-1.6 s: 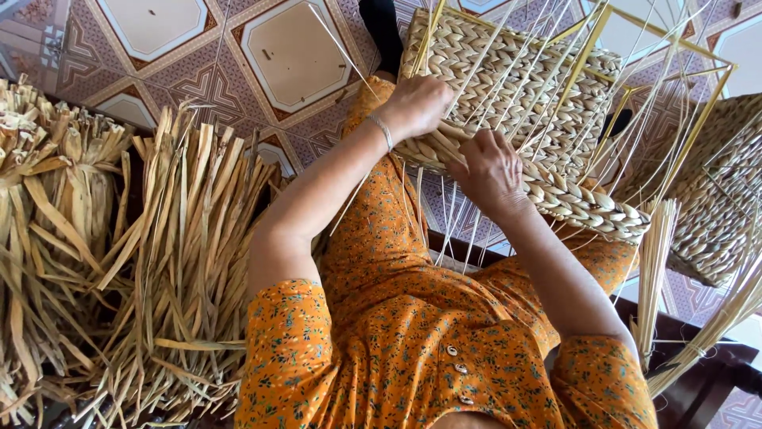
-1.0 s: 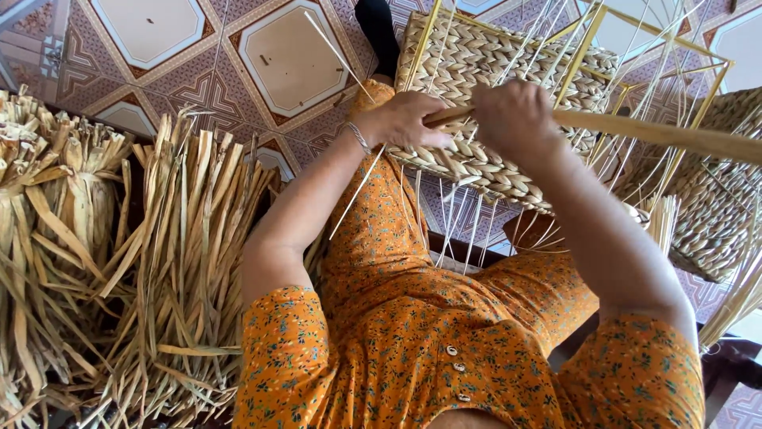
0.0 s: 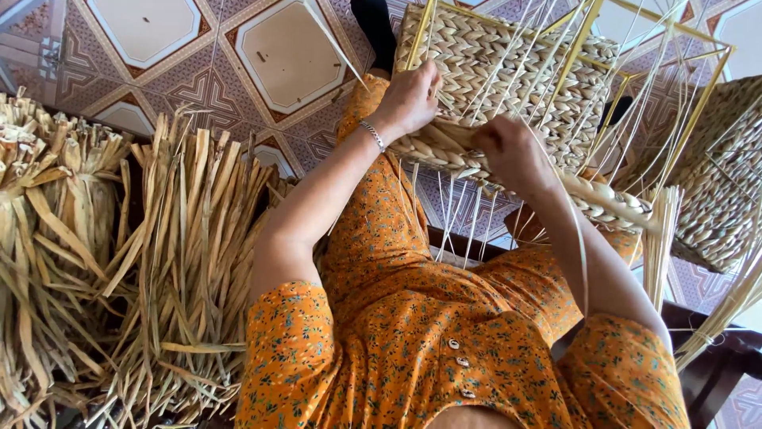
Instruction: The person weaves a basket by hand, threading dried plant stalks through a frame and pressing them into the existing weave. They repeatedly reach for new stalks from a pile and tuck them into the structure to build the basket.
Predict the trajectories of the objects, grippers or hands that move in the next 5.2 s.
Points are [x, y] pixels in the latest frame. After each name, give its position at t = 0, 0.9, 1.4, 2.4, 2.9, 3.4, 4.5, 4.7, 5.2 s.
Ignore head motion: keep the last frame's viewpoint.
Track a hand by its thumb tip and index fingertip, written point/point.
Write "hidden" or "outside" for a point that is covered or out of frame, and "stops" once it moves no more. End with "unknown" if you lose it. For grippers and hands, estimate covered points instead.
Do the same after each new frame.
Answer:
woven basket on a yellow wire frame: [522, 107] [520, 111] [520, 107] [526, 106] [514, 105] [481, 108] [489, 105] stops
long tapered dried stalk: [560, 182] [562, 173] [577, 175] [458, 137] [456, 142] [438, 149] [494, 205] stops
thick dried stalk: hidden hidden hidden hidden hidden [165, 164] [387, 165] [457, 163] [488, 171]
thin dried stalk: hidden hidden hidden hidden hidden hidden [291, 122] [290, 131] [244, 175]
left hand: [433, 94]/[433, 89] [458, 109]/[451, 116] [451, 143]/[444, 133] [453, 118]/[444, 113] [451, 83]/[448, 69] [213, 175]/[208, 175] [341, 194]/[322, 154] [289, 192]/[267, 171] [204, 233]/[204, 219]
right hand: [472, 140]/[481, 143] [465, 138]/[469, 135] [464, 109]/[478, 110] [464, 130]/[484, 141] [473, 137]/[490, 148] [462, 138]/[483, 149] [449, 132]/[426, 135] [674, 111]/[652, 104] unknown

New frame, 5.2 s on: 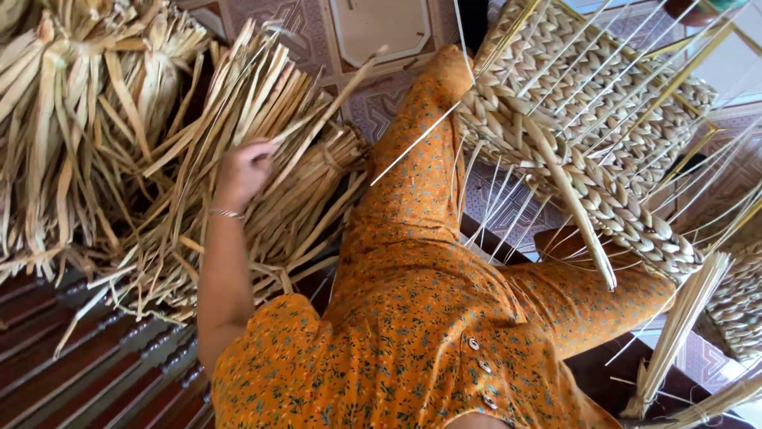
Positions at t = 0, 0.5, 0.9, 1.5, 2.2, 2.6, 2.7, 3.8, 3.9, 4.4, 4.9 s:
woven basket on a yellow wire frame: [589, 125] [589, 125] [639, 125] [644, 125] [636, 128] [637, 130] [634, 128] [623, 131] [619, 133] [627, 132] [617, 131]
long tapered dried stalk: [571, 203] [571, 203] [567, 170] hidden hidden [580, 182] [595, 248] [564, 174] [560, 168] [700, 186] [647, 145]
thick dried stalk: [583, 193] [620, 214] [655, 235] [674, 229] [667, 252] outside [740, 203] [661, 205] [657, 206] [689, 236] [625, 197]
thin dried stalk: [321, 117] [354, 87] [376, 100] stops
left hand: [272, 161]/[276, 147] [358, 130]/[359, 120] [564, 115]/[572, 102] [555, 128]/[560, 118] [572, 124]/[569, 129] [558, 157]/[552, 141] [570, 165]/[553, 141] [571, 107]/[582, 107] [566, 114]/[564, 122] [569, 146]/[566, 144] [568, 140]/[578, 143]

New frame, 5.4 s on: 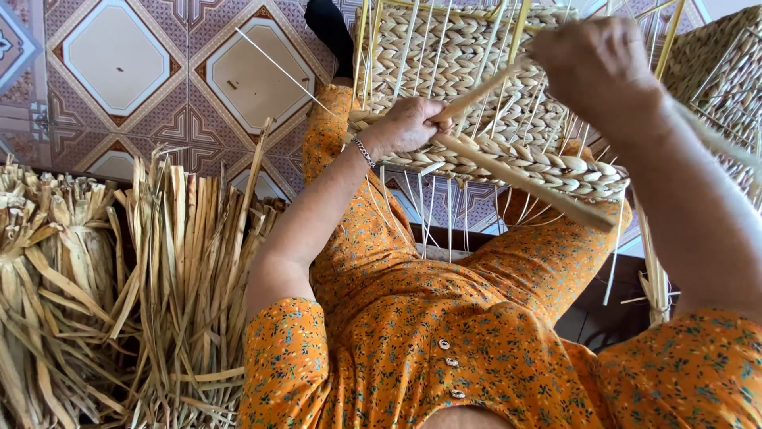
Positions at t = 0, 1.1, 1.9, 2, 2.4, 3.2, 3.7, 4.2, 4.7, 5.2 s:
long tapered dried stalk: [512, 69] [573, 161] [476, 145] [473, 145] [466, 140] [464, 147] [495, 144] [618, 95] [593, 147] [536, 152]
thick dried stalk: [524, 182] [503, 195] [549, 95] [544, 81] [487, 59] [541, 148] [529, 169] [518, 188] [525, 169] [526, 153]
left hand: [444, 131]/[448, 131] [441, 121]/[435, 110] [442, 120]/[452, 120] [443, 132]/[454, 126] [454, 110]/[448, 98] [455, 113]/[448, 104] [463, 106]/[464, 114] [469, 150]/[458, 137] [472, 121]/[471, 113] [460, 95]/[464, 80]
right hand: [543, 54]/[556, 55] [454, 129]/[477, 137] [491, 121]/[490, 113] [487, 115]/[485, 98] [475, 118]/[469, 111] [477, 132]/[500, 135] [512, 147]/[514, 144] [517, 94]/[530, 95] [489, 123]/[500, 124] [492, 152]/[503, 136]

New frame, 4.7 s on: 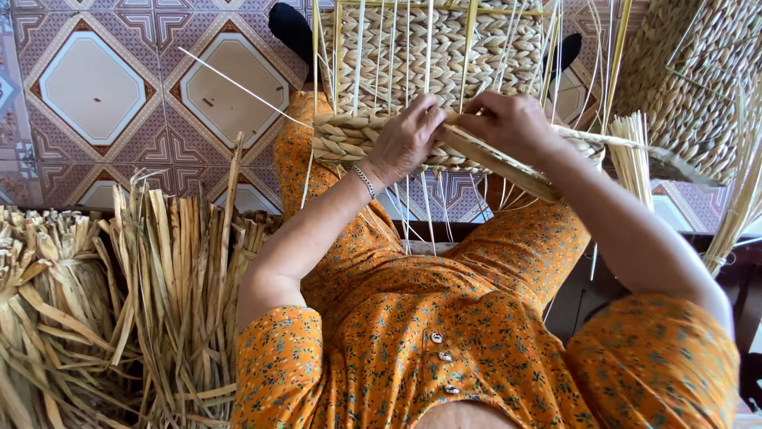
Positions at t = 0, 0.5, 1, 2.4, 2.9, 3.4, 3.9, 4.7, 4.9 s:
woven basket on a yellow wire frame: [443, 81] [445, 85] [444, 87] [446, 90] [439, 96] [442, 89] stops
long tapered dried stalk: [571, 133] [517, 144] [471, 152] [539, 206] [592, 64] [455, 34] [584, 113] [580, 170] [584, 171]
thick dried stalk: [500, 164] [503, 148] [516, 107] [505, 156] [482, 183] [489, 174] [489, 174] [493, 160] [504, 115]
left hand: [445, 122]/[443, 115] [435, 96]/[436, 81] [444, 127]/[457, 113] [449, 139]/[466, 113] [467, 124]/[463, 126] [452, 116]/[452, 101] [462, 127]/[469, 122] [462, 104]/[473, 85] [462, 125]/[469, 125]
right hand: [465, 121]/[476, 120] [470, 150]/[479, 133] [487, 116]/[485, 116] [485, 148]/[488, 143] [465, 180]/[469, 172] [469, 122]/[472, 111] [477, 122]/[481, 104] [486, 155]/[490, 136] [504, 122]/[510, 124]

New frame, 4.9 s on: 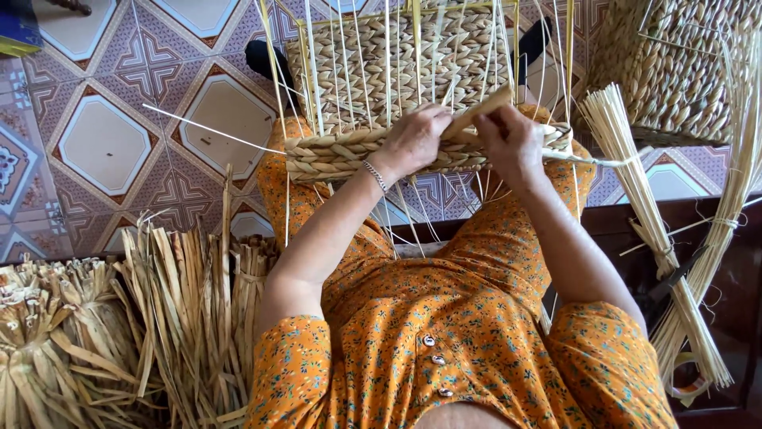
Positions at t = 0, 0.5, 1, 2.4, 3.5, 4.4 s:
long tapered dried stalk: [566, 156] [474, 153] [499, 196] [609, 87] [487, 136] hidden
thick dried stalk: [479, 111] [450, 84] [478, 119] [490, 141] [478, 147] [484, 124]
left hand: [442, 125]/[448, 124] [442, 112]/[434, 99] [464, 120]/[457, 114] [461, 137]/[469, 130] [463, 99]/[457, 101] [466, 131]/[470, 125]
right hand: [479, 118]/[486, 119] [460, 116]/[458, 102] [484, 111]/[493, 101] [499, 83]/[505, 86] [495, 141]/[507, 135] [483, 139]/[495, 131]

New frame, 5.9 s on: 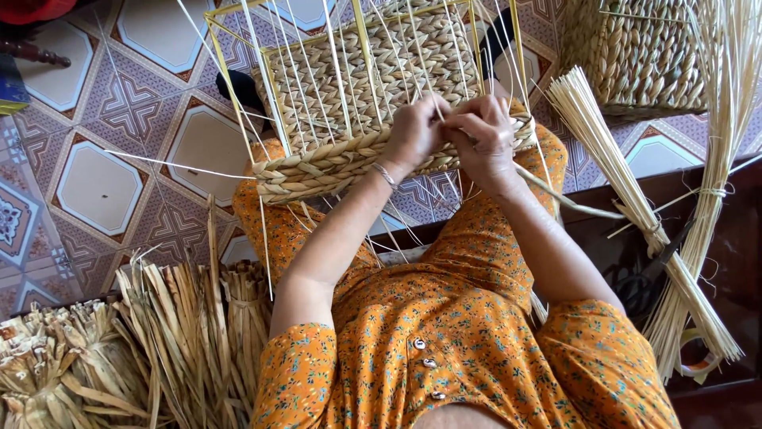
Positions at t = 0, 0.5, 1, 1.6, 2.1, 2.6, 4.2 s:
woven basket on a yellow wire frame: [379, 95] [377, 93] [380, 94] [369, 98] [371, 108] [387, 108] [384, 100]
long tapered dried stalk: [560, 198] [594, 197] [470, 139] [470, 142] [464, 144] [482, 140] [547, 186]
left hand: [450, 113]/[446, 112] [451, 122]/[444, 119] [442, 105]/[433, 86] [255, 145]/[263, 147] [263, 139]/[271, 146] [235, 209]/[218, 205] [447, 113]/[441, 98]
right hand: [446, 126]/[449, 118] [459, 116]/[478, 114] [466, 125]/[486, 123] [474, 124]/[532, 83] [473, 133]/[519, 94] [494, 134]/[527, 99] [746, 85]/[735, 71]

